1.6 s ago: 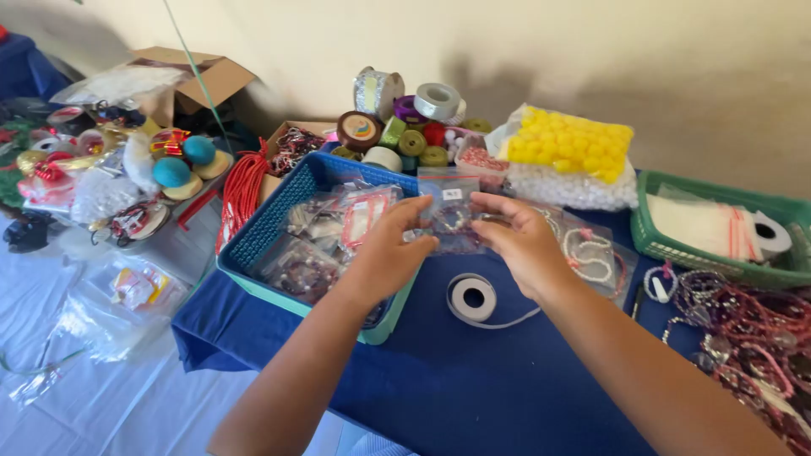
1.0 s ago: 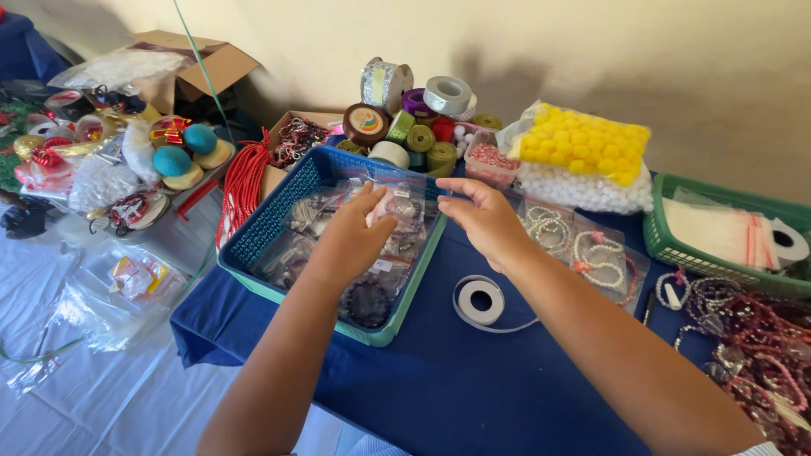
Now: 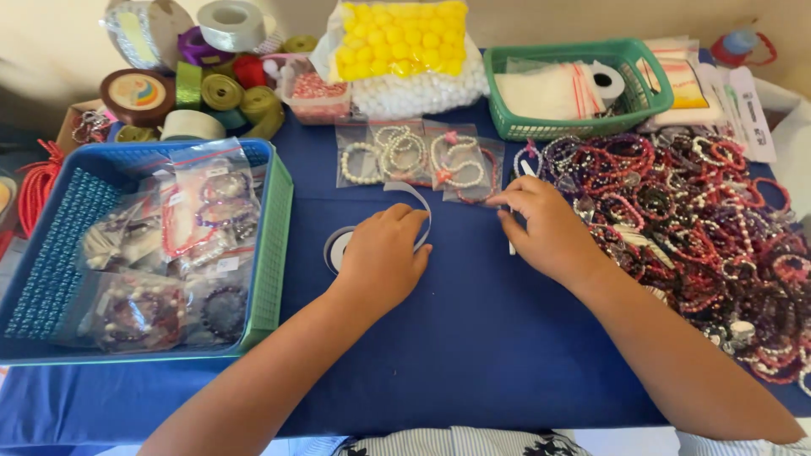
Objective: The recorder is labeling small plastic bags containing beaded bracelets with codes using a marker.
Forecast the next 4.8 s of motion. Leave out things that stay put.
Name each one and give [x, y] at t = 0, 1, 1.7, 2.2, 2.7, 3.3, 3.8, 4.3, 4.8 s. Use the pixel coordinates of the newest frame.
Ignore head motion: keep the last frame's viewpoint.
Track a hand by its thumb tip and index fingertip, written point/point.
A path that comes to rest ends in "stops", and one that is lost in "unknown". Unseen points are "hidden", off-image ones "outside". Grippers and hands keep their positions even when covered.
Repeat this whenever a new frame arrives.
black marker with white end: [512, 215] [503, 240] [506, 238] [512, 226] [514, 230] [517, 230] [518, 230] [520, 228] [533, 187]
small white label marked M6: hidden [445, 241] [464, 244] [458, 250] stops
left hand: [428, 247]/[426, 215] [431, 242]/[442, 236] [446, 259]/[445, 251] [447, 263]/[441, 259] [450, 262]/[439, 260] [449, 263]/[440, 260] [450, 263]/[439, 261] [450, 262]/[439, 261] [445, 263]/[440, 254]
right hand: [501, 216]/[491, 204] [474, 242]/[467, 219] [475, 233]/[479, 226] [470, 236]/[465, 228] [476, 243]/[475, 242] [477, 242]/[480, 240] [478, 242]/[482, 243] [480, 240]/[485, 242] [509, 216]/[521, 160]

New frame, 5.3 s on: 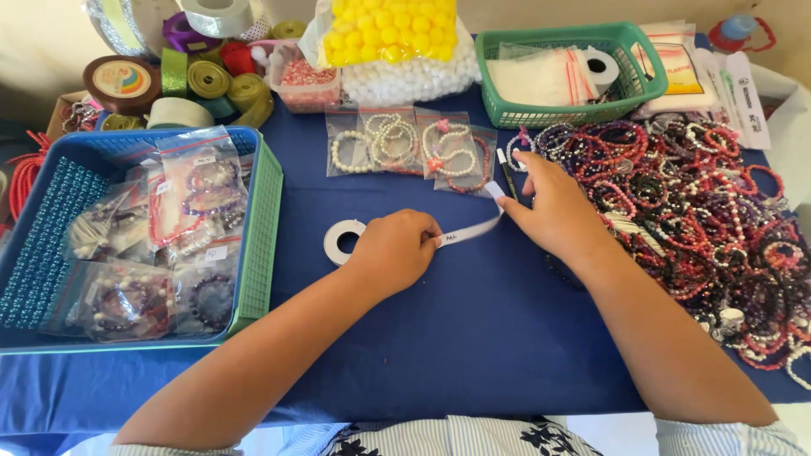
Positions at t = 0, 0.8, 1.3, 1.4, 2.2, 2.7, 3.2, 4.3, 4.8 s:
small white label marked M6: [451, 237] [446, 232] [447, 229] [447, 229] [454, 224] [458, 223] [458, 223] [438, 152] [432, 150]
left hand: [439, 241]/[434, 240] [439, 233]/[443, 227] [439, 233]/[445, 231] [438, 233]/[446, 229] [430, 235]/[444, 225] [456, 232]/[455, 221] [449, 229]/[445, 221] [401, 146]/[358, 103] [397, 123]/[387, 108]
right hand: [503, 202]/[519, 151] [446, 243]/[453, 217] [446, 240]/[451, 211] [447, 240]/[452, 211] [465, 226]/[468, 199] [465, 229]/[468, 202] [463, 236]/[465, 200] [442, 161]/[453, 133] [438, 160]/[449, 129]

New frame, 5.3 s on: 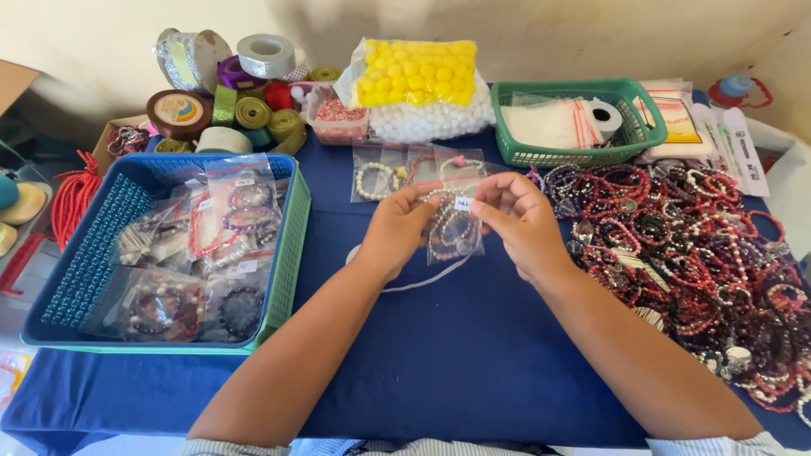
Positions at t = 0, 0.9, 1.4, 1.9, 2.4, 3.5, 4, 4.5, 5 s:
clear bag of white and silver pearl bracelets: [452, 225] [454, 244] [451, 246] [451, 245] [455, 244] [455, 241] [458, 233] [437, 220] [302, 206]
small white label marked M6: [464, 203] [455, 233] [453, 235] [452, 234] [451, 236] [452, 235] [455, 221] [435, 203] [296, 185]
left hand: [440, 201]/[446, 197] [444, 225]/[455, 215] [448, 234]/[453, 211] [447, 234]/[447, 205] [447, 235]/[448, 201] [446, 231]/[446, 193] [452, 237]/[445, 208] [424, 226]/[417, 186] [267, 224]/[237, 165]
right hand: [476, 206]/[480, 189] [467, 228]/[471, 211] [461, 231]/[467, 205] [466, 230]/[487, 188] [460, 235]/[496, 182] [465, 233]/[491, 187] [481, 219]/[501, 195] [469, 218]/[467, 208] [335, 208]/[325, 190]

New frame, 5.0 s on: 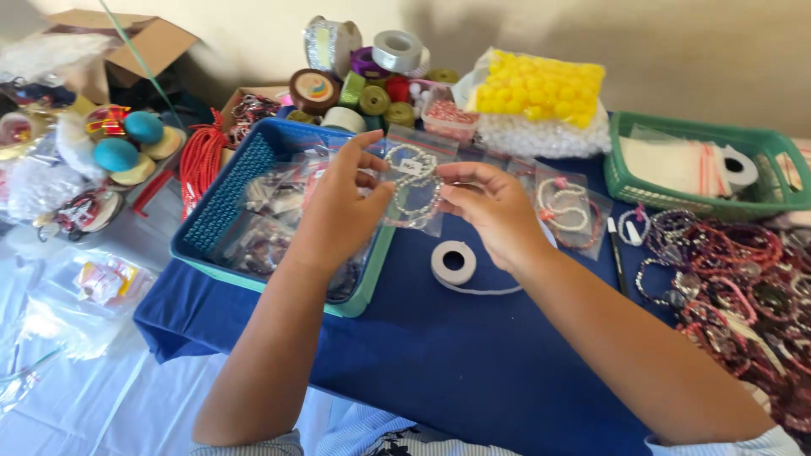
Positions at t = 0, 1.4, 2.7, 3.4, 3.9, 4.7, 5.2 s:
black marker with white end: hidden hidden [620, 229] [637, 211] [612, 271] [604, 270] [604, 270]
clear bag of white and silver pearl bracelets: [413, 185] [349, 199] stops
small white label marked M6: [411, 166] [344, 189] stops
left hand: [390, 190]/[380, 134] [535, 279]/[534, 255] [530, 274]/[534, 269] stops
right hand: [448, 191]/[442, 173] [578, 260]/[580, 249] [597, 252]/[609, 246] [627, 239]/[626, 242] [563, 269]/[558, 263] [560, 271]/[558, 269] [563, 270]/[560, 270]

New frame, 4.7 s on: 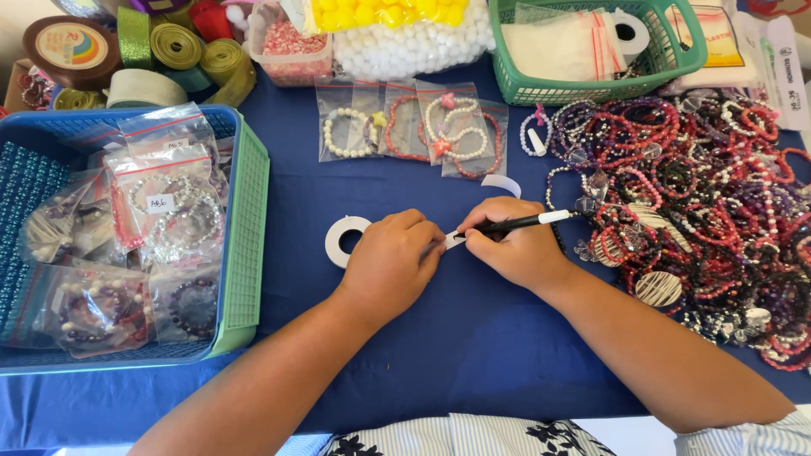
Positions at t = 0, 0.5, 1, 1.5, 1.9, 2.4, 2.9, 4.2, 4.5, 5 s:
black marker with white end: [514, 224] [514, 224] [516, 224] [521, 221] [548, 212] [539, 212] [517, 181] stops
small white label marked M7: [454, 239] [454, 238] [455, 237] [458, 236] [462, 238] [454, 240] [452, 238] [462, 226] [465, 224] [459, 228]
left hand: [442, 248]/[437, 244] [442, 249]/[437, 244] [442, 249]/[438, 244] [443, 249]/[437, 245] [444, 250]/[438, 238] [443, 244]/[436, 245] [442, 240]/[442, 236] [438, 239]/[452, 222] [458, 247]/[457, 230] [460, 240]/[451, 224]
right hand: [468, 232]/[466, 230] [472, 230]/[469, 229] [474, 231]/[473, 230] [479, 228]/[476, 228] [495, 200]/[492, 190] [546, 176]/[526, 159] [457, 251]/[459, 219] [467, 234]/[472, 200] [470, 230]/[480, 196] [472, 239]/[472, 210]

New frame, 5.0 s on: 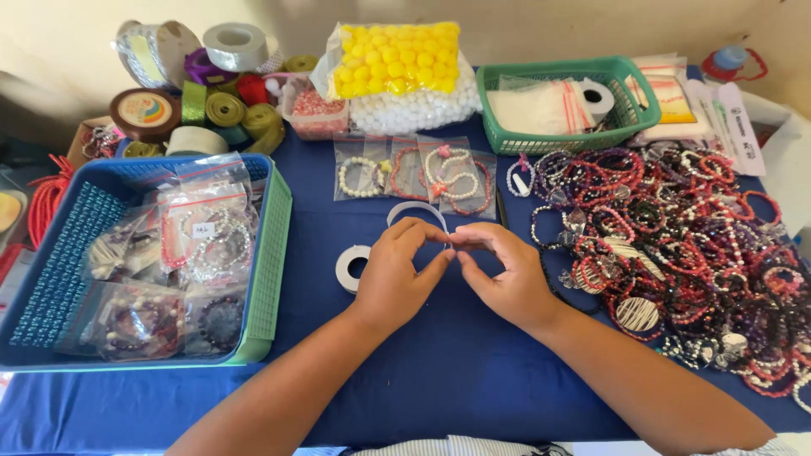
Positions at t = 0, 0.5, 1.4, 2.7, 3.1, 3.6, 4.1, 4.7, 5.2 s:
clear bag of white bracelets with pink charms: [450, 172] [450, 172] [454, 185] [450, 256] [447, 266] stops
small white label marked M7: [450, 244] [459, 232] [467, 163] [462, 227] [452, 245] [441, 247] stops
left hand: [450, 254]/[442, 240] [449, 244]/[447, 225] [448, 189]/[431, 152] [437, 248]/[441, 218] [429, 252]/[439, 225] [430, 258]/[438, 225] [434, 253]/[439, 228] [433, 254]/[438, 226] [428, 250]/[440, 233]
right hand: [462, 255]/[461, 230] [467, 234]/[477, 197] [473, 174]/[478, 150] [477, 223]/[482, 204] [465, 243]/[471, 218] [456, 250]/[462, 221] [452, 248]/[458, 215] [443, 249]/[463, 205] [443, 255]/[470, 200]

